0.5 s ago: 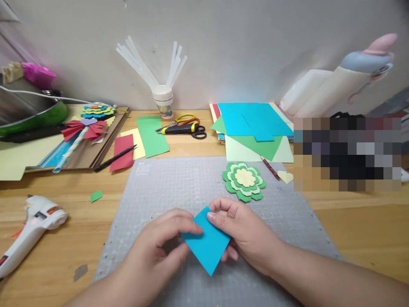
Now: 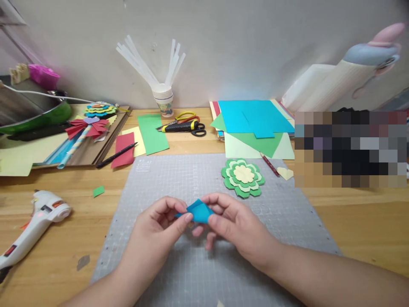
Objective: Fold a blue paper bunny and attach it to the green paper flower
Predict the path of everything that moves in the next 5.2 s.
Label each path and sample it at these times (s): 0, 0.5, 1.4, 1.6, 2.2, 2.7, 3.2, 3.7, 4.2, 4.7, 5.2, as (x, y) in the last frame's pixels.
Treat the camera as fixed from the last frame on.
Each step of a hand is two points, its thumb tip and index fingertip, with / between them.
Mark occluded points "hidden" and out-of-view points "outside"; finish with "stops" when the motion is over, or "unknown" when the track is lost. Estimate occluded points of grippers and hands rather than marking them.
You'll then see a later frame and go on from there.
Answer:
small blue paper square: (198, 211) (201, 205) (201, 209) (201, 215) (202, 219) (208, 222) (207, 213) (207, 213) (208, 216) (204, 206) (202, 200)
left hand: (194, 213)/(185, 215) (208, 205)/(203, 215) (205, 207)/(202, 219) (205, 209)/(202, 211) (204, 211)/(200, 215) (203, 216)/(199, 223) (200, 210)/(197, 218) (199, 210)/(196, 219) (200, 211)/(196, 220) (195, 206)/(190, 215) (203, 209)/(200, 215)
right hand: (204, 213)/(198, 206) (202, 209)/(205, 211) (201, 212)/(209, 217) (200, 214)/(209, 221) (200, 216)/(212, 224) (205, 216)/(212, 217) (208, 205)/(215, 208) (215, 195)/(218, 201) (219, 193)/(223, 200) (199, 218)/(208, 226) (212, 201)/(214, 202)

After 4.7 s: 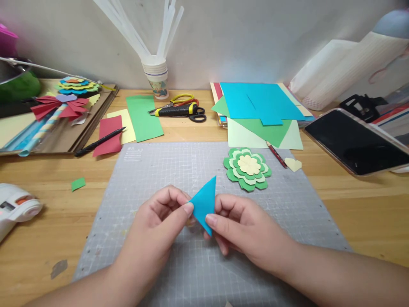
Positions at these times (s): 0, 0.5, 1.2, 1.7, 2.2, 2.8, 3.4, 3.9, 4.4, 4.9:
small blue paper square: (205, 204) (203, 196) (200, 195) (207, 210) (209, 211) (207, 210) (208, 215) (219, 232) (222, 235) (221, 242)
left hand: (194, 203)/(188, 214) (204, 207)/(201, 213) (203, 207)/(197, 215) (207, 226)/(200, 231) (204, 224)/(195, 230) (204, 223)/(194, 232) (207, 234)/(200, 237) (206, 242)/(199, 244) (205, 246)/(198, 246) (205, 252)/(201, 253)
right hand: (200, 219)/(210, 227) (217, 199)/(218, 198) (221, 191)/(227, 202) (209, 214)/(210, 212) (210, 208)/(222, 217) (208, 207)/(232, 216) (206, 227)/(208, 207) (210, 223)/(229, 227) (212, 212)/(231, 230) (212, 210)/(216, 221)

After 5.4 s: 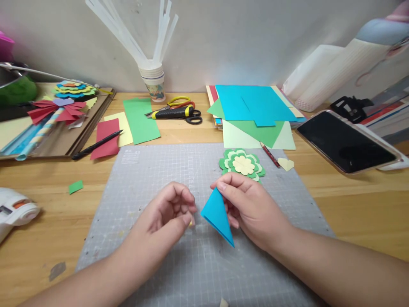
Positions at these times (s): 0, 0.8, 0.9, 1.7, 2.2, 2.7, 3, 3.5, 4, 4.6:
small blue paper square: (217, 215) (194, 197) (197, 196) (211, 213) (205, 209) (200, 211) (203, 212) (202, 219) (201, 220) (203, 226)
left hand: (195, 215)/(194, 212) (192, 206)/(187, 216) (192, 210)/(185, 221) (190, 221)/(211, 216) (203, 221)/(198, 222) (202, 213)/(194, 206) (204, 214)/(195, 218) (205, 214)/(201, 218) (205, 214)/(200, 219) (205, 216)/(200, 225)
right hand: (214, 181)/(215, 192) (207, 203)/(204, 200) (209, 204)/(202, 202) (210, 200)/(208, 211) (203, 208)/(206, 216) (200, 216)/(200, 225) (200, 215)/(204, 226) (198, 218)/(203, 231) (198, 218)/(202, 232) (200, 224)/(209, 233)

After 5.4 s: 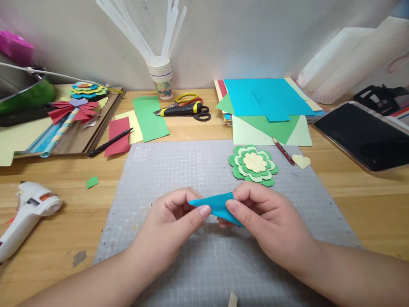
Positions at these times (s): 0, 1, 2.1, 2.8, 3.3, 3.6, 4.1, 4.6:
small blue paper square: (218, 206) (217, 206) (216, 203) (217, 202) (211, 213) (211, 212) (211, 202) (219, 199)
left hand: (211, 205)/(203, 220) (208, 202)/(204, 208) (214, 208)/(205, 225) (217, 204)/(205, 241) (214, 208)/(205, 225) (213, 210)/(201, 227) (214, 209)/(209, 217) (195, 192)/(191, 193)
right hand: (225, 203)/(234, 217) (223, 201)/(233, 215) (218, 205)/(222, 225) (222, 203)/(226, 226) (216, 216)/(224, 237) (216, 210)/(226, 230) (212, 217)/(216, 224) (220, 218)/(223, 222)

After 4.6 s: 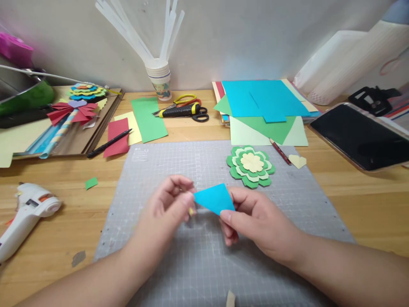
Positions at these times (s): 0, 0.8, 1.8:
small blue paper square: (216, 199) (196, 189) (205, 210)
left hand: (192, 192)/(189, 193) (192, 194)/(184, 210) unknown
right hand: (217, 217)/(221, 221) (222, 197)/(233, 207) (218, 209)/(215, 198)

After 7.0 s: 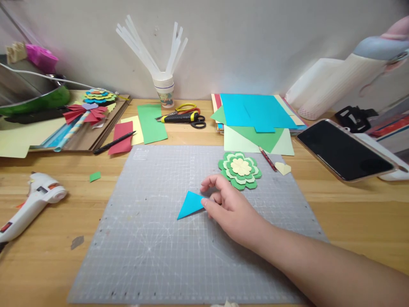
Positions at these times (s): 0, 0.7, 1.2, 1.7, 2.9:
right hand: (204, 200)/(201, 189) (204, 201)/(201, 191) (204, 201)/(201, 189) (206, 204)/(202, 183) (200, 213)/(199, 219)

